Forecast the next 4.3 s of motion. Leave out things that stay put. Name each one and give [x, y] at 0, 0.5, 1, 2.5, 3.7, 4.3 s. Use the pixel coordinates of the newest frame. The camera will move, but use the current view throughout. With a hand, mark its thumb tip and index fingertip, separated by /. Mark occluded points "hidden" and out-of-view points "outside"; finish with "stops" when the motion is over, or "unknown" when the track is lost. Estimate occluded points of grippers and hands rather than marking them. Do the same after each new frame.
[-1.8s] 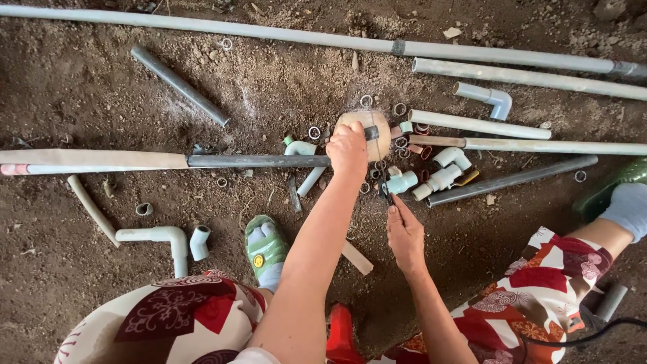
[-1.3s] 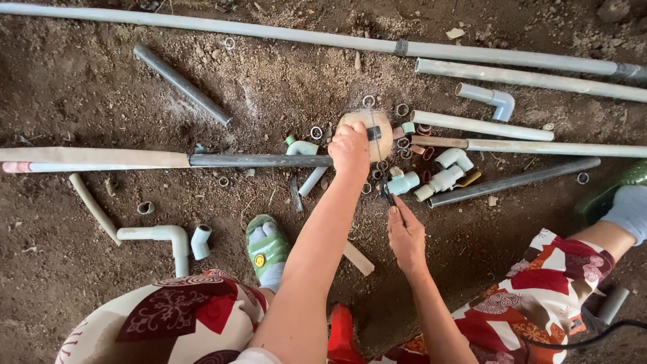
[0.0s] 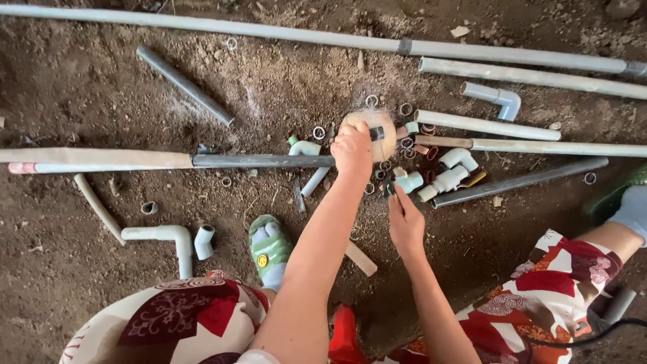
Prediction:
small hand saw with black handle: [386, 158] [384, 166] [386, 166] [384, 144] [380, 134] [379, 135]
left hand: [353, 127]/[352, 130] [352, 129]/[352, 131] [354, 126]/[352, 132] [354, 126]/[352, 132] [355, 124]/[349, 133] [341, 136]/[350, 131]
right hand: [393, 199]/[396, 188] [397, 210]/[395, 200] [398, 210]/[396, 199] [389, 183]/[390, 171] [384, 165]/[388, 153] [383, 167]/[386, 153]

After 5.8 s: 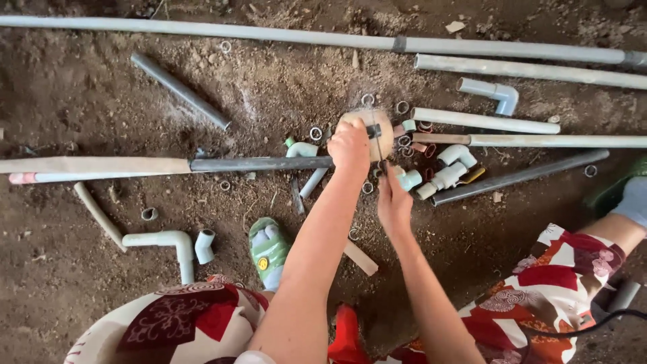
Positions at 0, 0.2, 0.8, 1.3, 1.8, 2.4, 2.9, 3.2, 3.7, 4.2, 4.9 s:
small hand saw with black handle: [378, 144] [383, 165] [377, 139] [377, 138] [380, 165] [378, 142] [380, 167] [382, 165] [373, 131] [378, 157] [382, 164]
left hand: [352, 126]/[349, 129] [353, 126]/[348, 128] [354, 126]/[348, 130] [352, 124]/[346, 126] [359, 123]/[347, 125] [355, 132]/[345, 126] [353, 143]/[345, 124] [357, 137]/[346, 121] [351, 128]/[340, 119] stops
right hand: [383, 181]/[386, 165] [391, 209]/[396, 193] [382, 175]/[387, 159] [379, 169]/[387, 155] [388, 212]/[393, 196] [382, 176]/[387, 160] [396, 211]/[395, 196] [399, 209]/[394, 196] [381, 154]/[382, 145] [389, 194]/[386, 186] [396, 208]/[395, 197]

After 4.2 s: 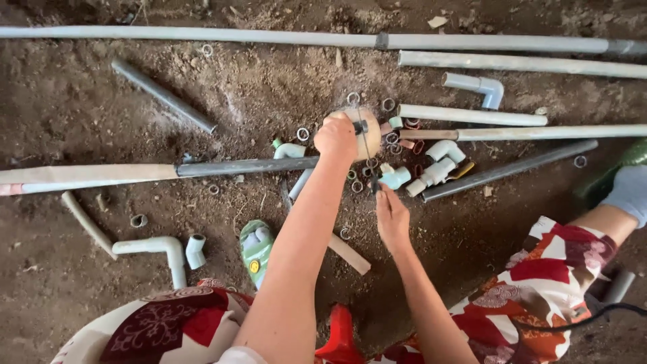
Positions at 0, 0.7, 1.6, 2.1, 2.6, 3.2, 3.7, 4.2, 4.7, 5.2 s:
small hand saw with black handle: [368, 157] [372, 163] [372, 164] [367, 148] [365, 131] [362, 130] [359, 135] [362, 137] [366, 149] [370, 163]
left hand: [343, 129]/[332, 119] [344, 127]/[333, 119] [343, 129]/[335, 122] [342, 130]/[335, 121] [353, 147]/[334, 118] [338, 132]/[332, 130] [333, 132]/[326, 123] [336, 130]/[330, 128] [340, 128]/[333, 130] [342, 128]/[333, 126]
right hand: [381, 194]/[377, 185] [388, 207]/[387, 196] [387, 206]/[385, 196] [378, 182]/[378, 174] [369, 157]/[372, 149] [367, 155]/[370, 146] [366, 159]/[367, 150] [369, 166]/[370, 153] [376, 185]/[377, 173] [378, 203]/[384, 191]

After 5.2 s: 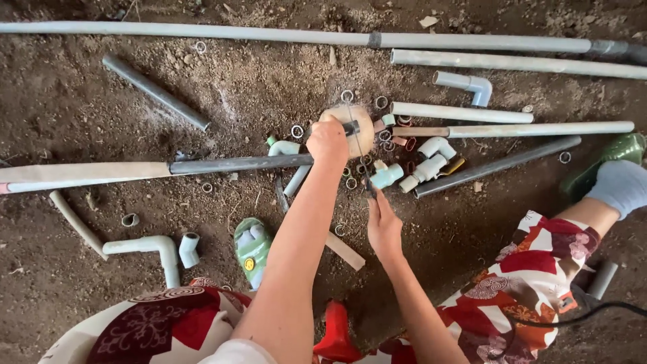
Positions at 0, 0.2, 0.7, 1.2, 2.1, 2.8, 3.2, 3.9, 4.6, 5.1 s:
small hand saw with black handle: [363, 162] [358, 146] [356, 132] [354, 130] [366, 159] [361, 160] [359, 163] [362, 164] [356, 141] [355, 133]
left hand: [335, 129]/[326, 128] [334, 130]/[327, 128] [336, 133]/[325, 128] [335, 133]/[324, 124] [343, 141]/[338, 124] [344, 139]/[336, 128] stops
right hand: [371, 201]/[376, 189] [366, 181]/[368, 168] [358, 158]/[363, 144] [359, 152]/[363, 144] [381, 199]/[377, 189] [377, 201]/[373, 191] [373, 205]/[370, 193] [374, 206]/[373, 195] [364, 174]/[365, 162] [363, 163]/[363, 152]

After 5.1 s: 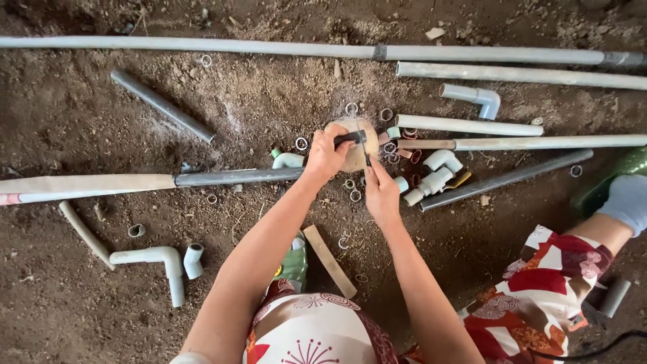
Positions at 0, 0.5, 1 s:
small hand saw with black handle: [362, 140] [365, 146] [386, 127]
short dark gray pipe piece: [348, 139] [347, 138] [326, 142]
left hand: [354, 145]/[346, 134] [351, 144]/[343, 133] [335, 144]/[322, 140]
right hand: [370, 170]/[370, 158] [371, 178]/[374, 164] [358, 165]/[383, 155]

